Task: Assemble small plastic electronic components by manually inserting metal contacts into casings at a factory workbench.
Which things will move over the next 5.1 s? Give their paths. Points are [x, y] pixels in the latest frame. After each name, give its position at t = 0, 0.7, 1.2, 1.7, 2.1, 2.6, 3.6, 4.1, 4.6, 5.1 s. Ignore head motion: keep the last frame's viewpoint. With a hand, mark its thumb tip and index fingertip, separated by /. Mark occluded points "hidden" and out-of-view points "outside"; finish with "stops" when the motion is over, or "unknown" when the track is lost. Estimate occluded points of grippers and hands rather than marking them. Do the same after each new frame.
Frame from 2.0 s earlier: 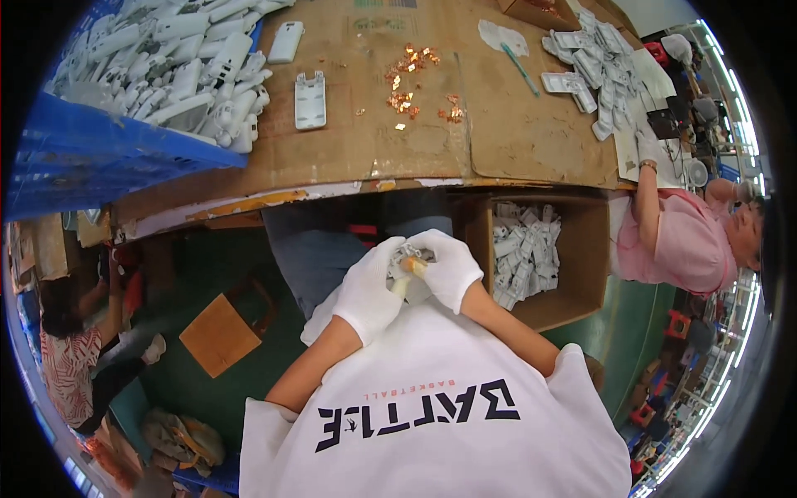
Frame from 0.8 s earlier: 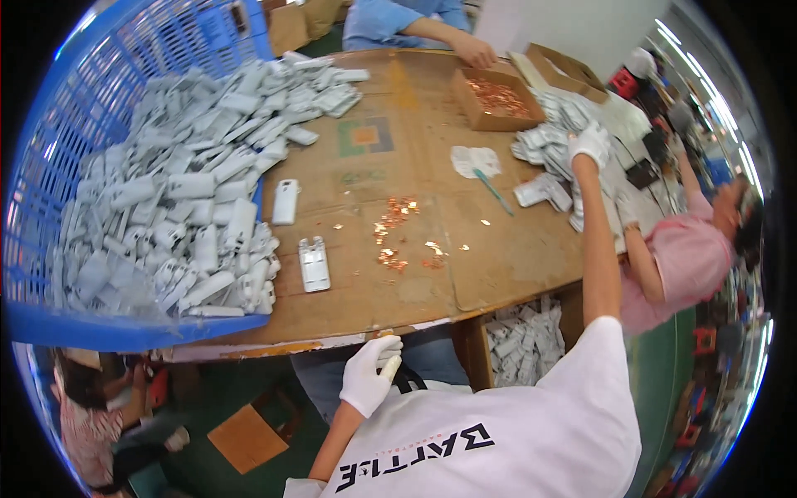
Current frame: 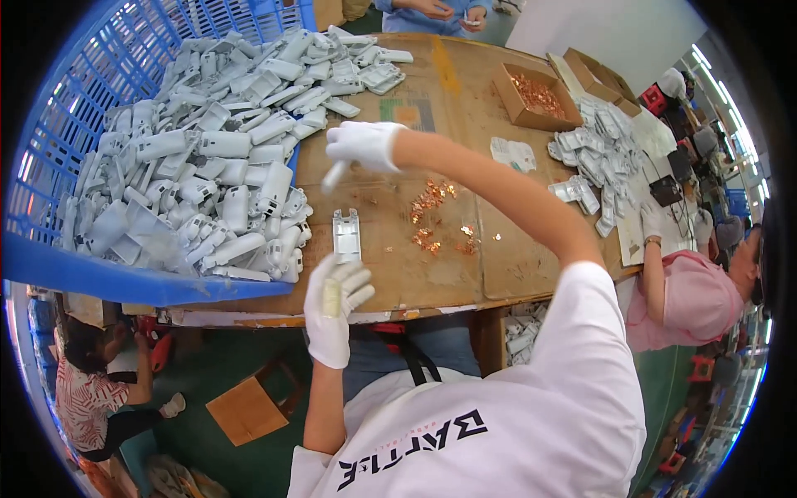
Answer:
white plastic casing: [335, 174] [371, 308] [367, 306] [386, 321] [412, 354] [427, 385] hidden hidden hidden hidden
white plastic casing: [341, 107] [341, 107] [341, 107] [341, 107] [341, 107] [341, 106] [341, 103] [370, 253] [410, 354] [402, 381]
left hand: [333, 280]/[337, 256] [375, 317]/[354, 281] [376, 312]/[350, 280] [393, 317]/[374, 296] [405, 347]/[403, 328] [416, 381]/[417, 371] [415, 331]/[425, 318] [356, 251]/[362, 235] [415, 348]/[407, 314] [408, 379]/[407, 356]
right hand: [360, 166]/[351, 164] [380, 195]/[378, 188] [388, 216]/[388, 209] [389, 311]/[395, 303] [413, 340]/[409, 323] [428, 383]/[427, 371] [356, 126]/[346, 108] [390, 271]/[386, 262] [432, 194]/[421, 189] [423, 198]/[417, 197]

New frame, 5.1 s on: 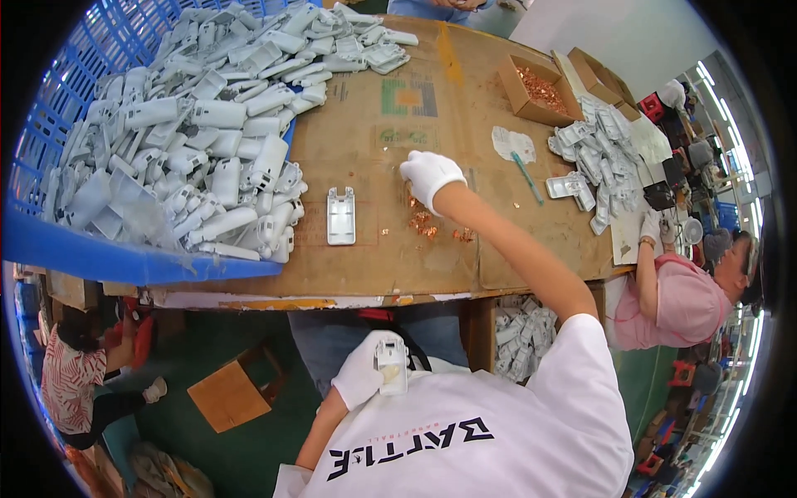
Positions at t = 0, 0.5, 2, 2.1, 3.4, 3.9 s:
white plastic casing: [392, 367] [393, 343] [400, 379] [402, 379] [611, 159] hidden
left hand: [397, 365]/[397, 341] [407, 344]/[388, 316] [388, 375]/[392, 364] [390, 374]/[394, 363] [459, 256]/[441, 208] [373, 304]/[376, 285]
right hand: [419, 179]/[413, 178] [404, 342]/[402, 334] [405, 388]/[401, 365] [408, 388]/[403, 363] [597, 155]/[598, 151] [376, 76]/[379, 64]

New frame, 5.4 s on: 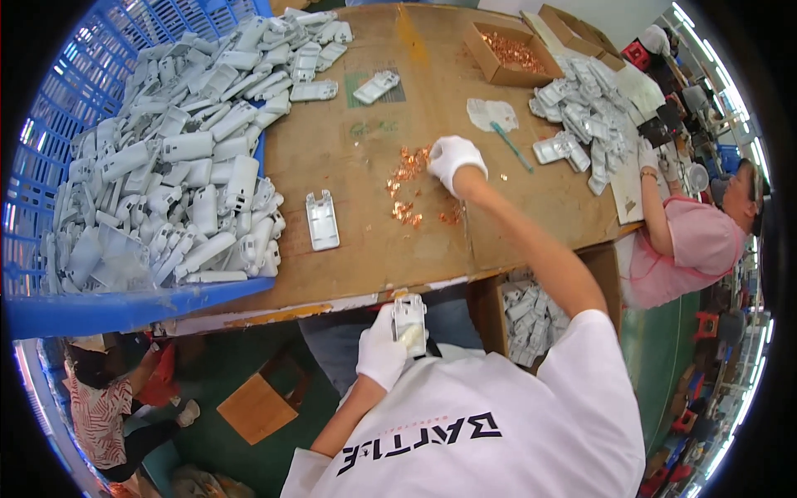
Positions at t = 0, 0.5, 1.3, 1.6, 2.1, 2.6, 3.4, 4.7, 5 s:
white plastic casing: [410, 325] [395, 306] [412, 355] [424, 365] [423, 367] [416, 364] [428, 358] hidden hidden
left hand: [413, 328]/[408, 308] [404, 310]/[383, 283] [412, 364]/[406, 344] [414, 364]/[416, 353] [413, 365]/[416, 358] [411, 362]/[413, 353] [426, 372]/[419, 341] [458, 287]/[457, 263] [394, 286]/[392, 269]
right hand: [433, 164]/[434, 160] [438, 192]/[432, 181] [422, 351]/[414, 339] [430, 361]/[428, 355] [432, 372]/[432, 363] [440, 380]/[426, 363] [446, 373]/[427, 359] [484, 89]/[469, 61] [250, 167]/[230, 168]

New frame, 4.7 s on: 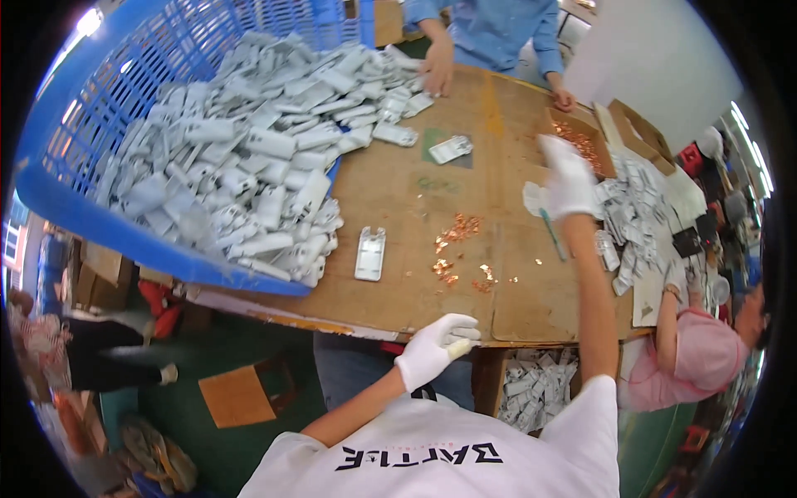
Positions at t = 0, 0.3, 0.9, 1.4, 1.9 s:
white plastic casing: hidden [302, 171] [390, 301] [406, 341] [404, 350]
left hand: [472, 346]/[477, 325] [417, 329]/[420, 314] [395, 297]/[393, 284] [413, 347]/[400, 304] [410, 354]/[406, 316]
right hand: [542, 176]/[535, 147] [323, 184]/[305, 179] [463, 270]/[472, 256] [462, 250]/[470, 246] [474, 247]/[477, 242]

